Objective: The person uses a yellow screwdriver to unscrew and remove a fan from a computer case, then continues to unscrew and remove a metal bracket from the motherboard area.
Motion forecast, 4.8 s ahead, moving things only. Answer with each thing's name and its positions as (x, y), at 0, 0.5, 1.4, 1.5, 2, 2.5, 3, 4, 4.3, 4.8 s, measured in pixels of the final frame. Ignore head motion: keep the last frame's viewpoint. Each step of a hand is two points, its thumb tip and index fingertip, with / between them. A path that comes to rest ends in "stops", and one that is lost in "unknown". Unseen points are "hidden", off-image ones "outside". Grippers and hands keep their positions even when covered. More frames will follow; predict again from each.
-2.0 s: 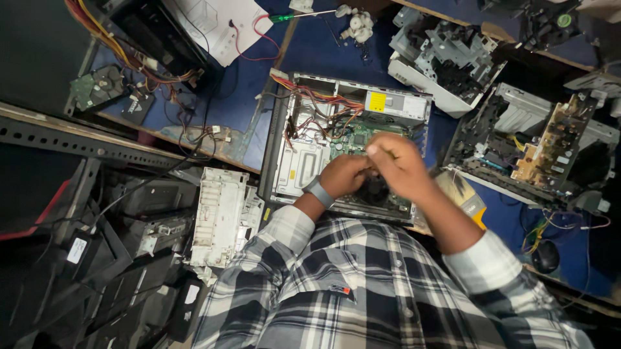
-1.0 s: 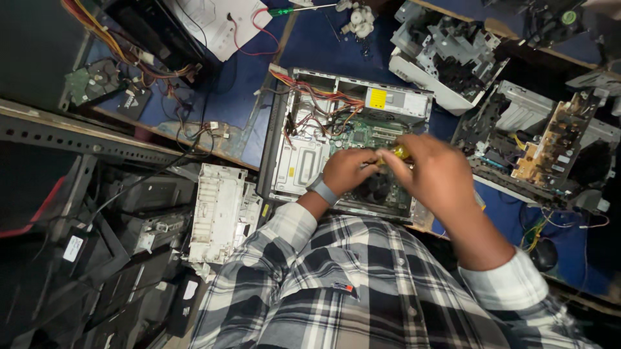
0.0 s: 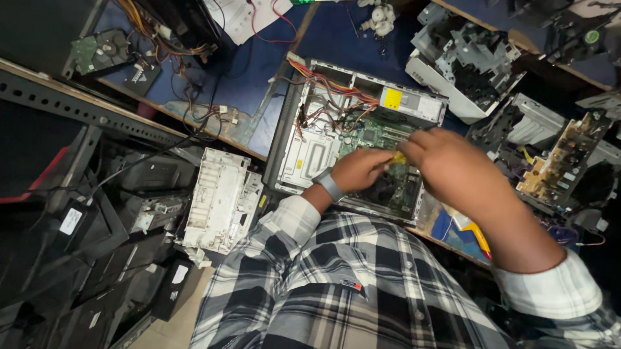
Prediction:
yellow screwdriver: (397, 158) (399, 158) (400, 162) (399, 160) (405, 160) (418, 178) (410, 183) (396, 183) (379, 186) (352, 190)
left hand: (387, 169)/(396, 154) (390, 168)/(389, 151) (393, 175)/(397, 158) (393, 171)/(399, 158) (393, 168)/(390, 155) (393, 190)/(398, 176) (387, 197)/(393, 187) (374, 188)/(379, 173) (347, 188)/(357, 176) (336, 188)/(341, 185)
right hand: (425, 169)/(403, 150) (412, 160)/(421, 149) (410, 165)/(415, 154) (420, 174)/(398, 150) (394, 167)/(403, 138) (416, 185)/(425, 156) (404, 194)/(409, 163) (387, 179)/(388, 183) (371, 179)/(383, 187) (339, 213)/(358, 187)

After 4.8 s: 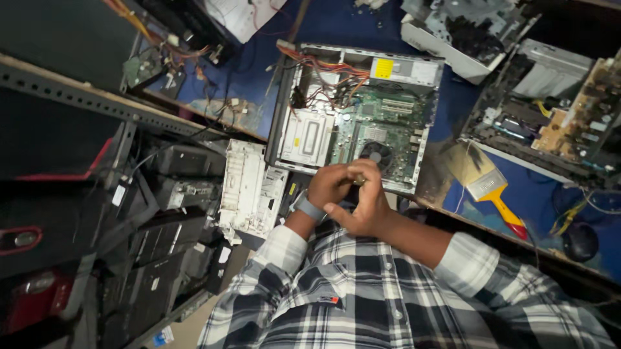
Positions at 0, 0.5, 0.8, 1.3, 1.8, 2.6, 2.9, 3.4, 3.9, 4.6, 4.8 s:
yellow screwdriver: (358, 180) (348, 175) (342, 172) (341, 166) (338, 181) (336, 168) (335, 163) (340, 172) (346, 180) stops
left hand: (351, 180)/(355, 176) (345, 172)/(348, 170) (341, 180)/(343, 174) (346, 173)/(347, 162) (347, 181)/(350, 172) (341, 187)/(345, 173) (344, 176)/(343, 171) (348, 180)/(346, 168) (347, 179)/(347, 172) (348, 177)/(348, 171) (352, 183)/(350, 171)
right hand: (332, 201)/(352, 176) (332, 157)/(343, 176) (325, 194)/(341, 168) (319, 164)/(334, 168) (320, 193)/(338, 194) (321, 180)/(346, 184) (324, 175)/(331, 162) (327, 177)/(346, 185) (329, 186)/(343, 189) (326, 186)/(335, 188) (326, 179)/(346, 188)

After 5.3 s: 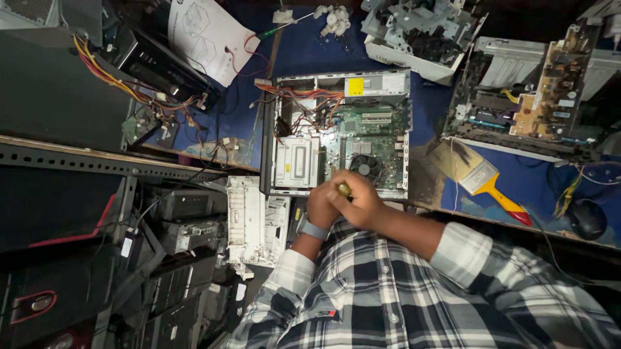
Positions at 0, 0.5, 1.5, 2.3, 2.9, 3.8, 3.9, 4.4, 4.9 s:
yellow screwdriver: (344, 190) (341, 175) (346, 186) (348, 187) (315, 196) (331, 189) (334, 186) (355, 186) (349, 173)
left hand: (347, 189)/(344, 184) (346, 184)/(345, 179) (353, 192)/(352, 184) (361, 185)/(353, 182) (340, 186)/(333, 189) (353, 183)/(346, 184) (356, 182)/(348, 185) (358, 180)/(359, 169) (353, 184)/(353, 175)
right hand: (330, 194)/(329, 189) (323, 182)/(329, 175) (342, 195)/(337, 175) (372, 176)/(372, 141) (376, 187)/(376, 152) (375, 188)/(377, 150) (374, 188)/(374, 151) (335, 191)/(341, 185) (330, 179)/(336, 181)

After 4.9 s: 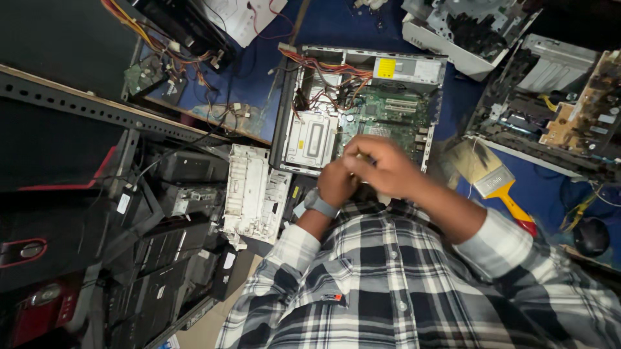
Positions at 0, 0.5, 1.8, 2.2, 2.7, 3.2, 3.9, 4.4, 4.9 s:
yellow screwdriver: (361, 158) hidden hidden (329, 170) (304, 184) (298, 183) (307, 180) (324, 189) (329, 191)
black CPU cooling fan: (382, 154) (382, 154) (382, 154) (382, 154) (378, 157) (424, 149) (481, 185) (557, 110) (543, 106)
left hand: (360, 170)/(362, 161) (358, 179)/(366, 171) (366, 174)/(366, 165) (352, 171)/(348, 166) (333, 177)/(329, 174) (329, 178)/(327, 175) (326, 174)/(331, 164) (339, 181)/(347, 172) (343, 181)/(349, 175)
right hand: (346, 162)/(350, 164) (344, 164)/(362, 173) (378, 180)/(370, 168) (371, 165)/(384, 121) (380, 176)/(382, 139) (418, 167)/(440, 131) (472, 206)/(511, 181) (535, 117)/(585, 105) (523, 106)/(576, 96)

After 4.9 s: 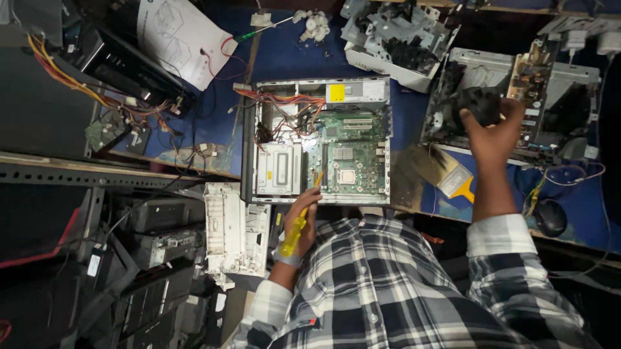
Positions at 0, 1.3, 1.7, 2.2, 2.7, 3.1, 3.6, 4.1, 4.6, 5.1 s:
yellow screwdriver: (303, 215) (382, 213) (382, 213) (362, 207) (292, 213) (299, 193) (301, 195) (274, 198) (376, 178) (402, 195)
left hand: (315, 203)/(319, 196) (371, 209)/(375, 201) (370, 208)/(373, 202) (351, 203)/(359, 192) (300, 195)/(300, 186) (308, 179)/(303, 161) (309, 185)/(312, 174) (282, 173)/(283, 167) (375, 193)/(378, 179) (387, 206)/(390, 201)
right hand: (463, 109)/(505, 94) (477, 107)/(485, 98) (482, 100)/(492, 95) (499, 105)/(538, 86) (511, 129)/(543, 117) (397, 185)/(400, 168) (380, 189)/(383, 175) (391, 175)/(394, 169) (362, 192)/(364, 153) (387, 195)/(388, 170)

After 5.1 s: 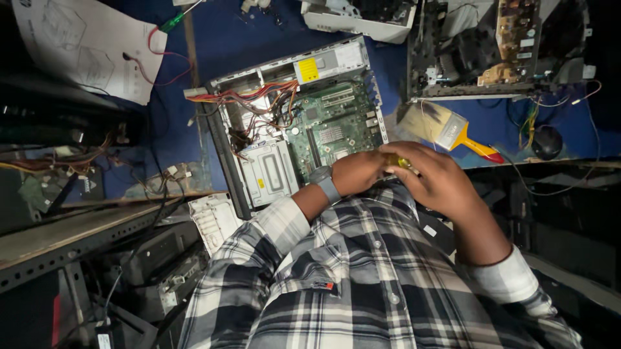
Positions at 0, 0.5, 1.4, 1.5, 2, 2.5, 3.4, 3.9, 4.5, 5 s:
yellow screwdriver: (400, 162) (403, 164) (403, 165) (403, 166) (414, 179) (411, 178) (405, 177) (398, 174) (403, 166) (408, 164)
left hand: (382, 173)/(384, 167) (387, 173)/(389, 168) (388, 174)/(391, 168) (388, 174)/(393, 167) (392, 177)/(394, 169) (386, 173)/(393, 166) (393, 174)/(396, 164) (394, 169)/(396, 160) (393, 171)/(390, 158) (391, 168)/(393, 156)
right hand: (390, 173)/(386, 147) (394, 175)/(389, 147) (398, 177)/(394, 149) (399, 177)/(395, 151) (400, 178)/(405, 181) (396, 169)/(417, 179) (410, 188)/(409, 169) (405, 196)/(396, 171) (398, 187)/(406, 162) (399, 178)/(406, 150)

